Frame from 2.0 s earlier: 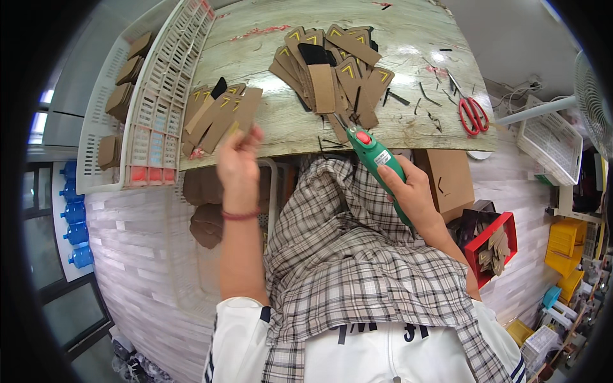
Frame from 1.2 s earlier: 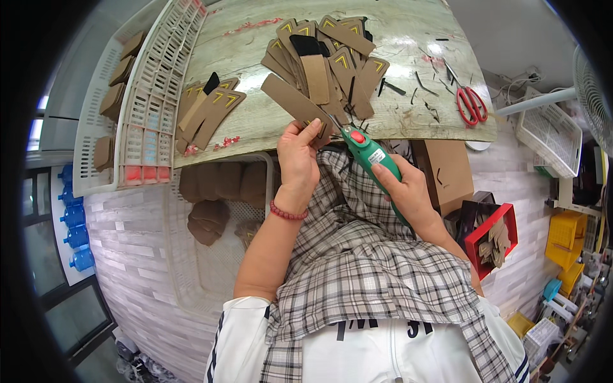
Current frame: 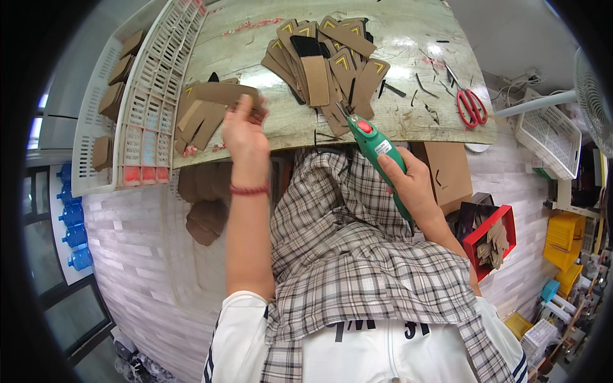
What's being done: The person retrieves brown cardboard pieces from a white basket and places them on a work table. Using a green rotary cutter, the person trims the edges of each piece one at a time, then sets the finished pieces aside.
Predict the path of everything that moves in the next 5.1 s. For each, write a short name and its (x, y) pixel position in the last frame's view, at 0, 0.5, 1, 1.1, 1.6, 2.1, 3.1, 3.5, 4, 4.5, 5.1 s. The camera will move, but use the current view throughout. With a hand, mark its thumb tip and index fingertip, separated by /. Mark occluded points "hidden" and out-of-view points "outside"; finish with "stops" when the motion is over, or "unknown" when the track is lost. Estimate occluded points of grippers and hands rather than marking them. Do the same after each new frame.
green electric cutter: (380, 151) (385, 153) (382, 144) (386, 144) (397, 143) (402, 140) (400, 149) (394, 158) (385, 160) (374, 151) (390, 151)
brown piece with yellow chevron: (226, 94) (210, 94) stops
brown chevron piece with black tab: (314, 74) (313, 54) (322, 96) (338, 107) (361, 115) (375, 136) (334, 124) (319, 124) (315, 133) (234, 110) (214, 118)
left hand: (248, 99)/(249, 97) (318, 54)/(292, 46) (299, 75)/(295, 72) (316, 82)/(312, 79) (343, 94)/(335, 91) (358, 111)/(356, 111) (332, 105)/(336, 107) (323, 111)/(323, 113) (325, 124)/(323, 126) (244, 104)/(242, 98) (322, 89)/(309, 83)
right hand: (380, 159)/(380, 159) (386, 160)/(386, 160) (384, 153)/(385, 151) (387, 152)/(388, 151) (398, 150)/(394, 150) (403, 147)/(398, 147) (401, 155)/(397, 157) (396, 168)/(394, 167) (387, 169)/(386, 167) (375, 159)/(376, 155) (392, 158)/(391, 157)

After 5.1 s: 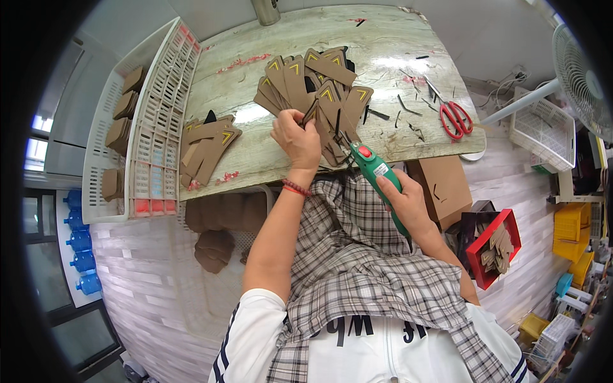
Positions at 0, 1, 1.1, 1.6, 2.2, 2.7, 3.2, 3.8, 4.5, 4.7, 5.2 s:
green electric cutter: (378, 173) (382, 166) (384, 165) (389, 162) (387, 173) (386, 181) (381, 187) (373, 183) (366, 185) (372, 187) (369, 194)
brown piece with yellow chevron: (321, 128) (347, 143) (350, 145) (358, 160) (324, 159) (309, 161) (306, 164) (311, 174) (294, 165) (313, 170) (295, 156)
left hand: (313, 120)/(300, 116) (327, 125)/(323, 120) (330, 127)/(327, 123) (340, 136)/(339, 134) (324, 137)/(324, 133) (318, 144)/(319, 140) (319, 150)/(318, 149) (326, 161)/(324, 159) (295, 181)/(299, 179) (321, 181)/(324, 176) (316, 164)/(318, 162)
right hand: (380, 180)/(380, 179) (384, 174)/(382, 172) (385, 172)/(383, 171) (389, 170)/(387, 168) (387, 180)/(386, 176) (386, 191)/(387, 181) (382, 197)/(385, 184) (373, 194)/(377, 180) (367, 193)/(371, 186) (371, 196)/(374, 189) (370, 204)/(374, 197)

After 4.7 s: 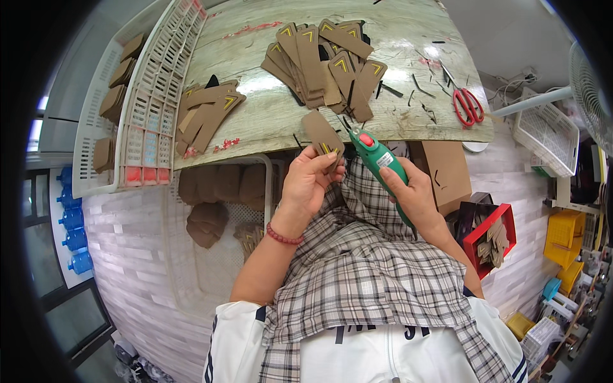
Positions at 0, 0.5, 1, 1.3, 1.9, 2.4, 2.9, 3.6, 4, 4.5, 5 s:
green electric cutter: (382, 163) (379, 170) (380, 168) (377, 170) (375, 161) (384, 157) (392, 145) (395, 141) (397, 138) (401, 145) (398, 150)
brown piece with yellow chevron: (324, 139) (306, 122) (315, 124) (312, 121) (311, 121) (206, 95) stops
brown piece with yellow chevron: (310, 58) (310, 58) (310, 58) (310, 58) (310, 58) (310, 58) (320, 70) (355, 109) (367, 124) (343, 127) (329, 123)
left hand: (329, 152)/(332, 148) (325, 133)/(327, 132) (333, 139)/(335, 135) (324, 134)/(329, 132) (318, 134)/(321, 137) (289, 55)/(274, 56) (311, 56)/(308, 52) (341, 92)/(342, 91) (352, 107)/(358, 108) (338, 110)/(341, 105) (333, 109)/(336, 106)
right hand: (382, 172)/(384, 166) (380, 180)/(383, 173) (381, 179)/(383, 172) (378, 181)/(382, 172) (376, 171)/(378, 165) (386, 165)/(387, 163) (391, 153)/(392, 152) (395, 149)/(394, 148) (398, 146)/(396, 145) (402, 153)/(398, 152) (400, 157)/(396, 157)

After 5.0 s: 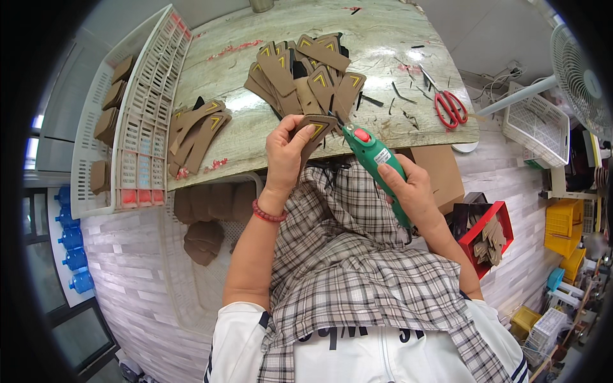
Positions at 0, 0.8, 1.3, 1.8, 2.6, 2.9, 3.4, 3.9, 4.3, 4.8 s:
green electric cutter: (378, 160) (372, 171) (367, 172) (363, 167) (367, 148) (369, 153) (378, 152) (381, 153) (380, 156) (377, 161)
brown piece with yellow chevron: (307, 140) (295, 145) (294, 151) (218, 123) (207, 132) stops
brown piece with yellow chevron: (277, 72) (277, 72) (277, 72) (277, 72) (294, 94) (322, 118) (343, 132) (334, 146) (318, 143) (308, 140)
left hand: (312, 126)/(315, 122) (304, 137)/(303, 137) (307, 144)/(306, 145) (229, 113)/(225, 110) (283, 78)/(282, 76) (308, 102)/(308, 97) (331, 120)/(335, 115) (328, 129)/(331, 126) (317, 126)/(322, 121) (310, 127)/(314, 121)
right hand: (380, 167)/(378, 167) (374, 179)/(375, 177) (367, 180)/(369, 176) (363, 174)/(365, 170) (368, 157)/(371, 156) (370, 161)/(371, 158) (377, 160)/(377, 156) (381, 161)/(379, 157) (380, 164)/(379, 161) (376, 169)/(377, 166)

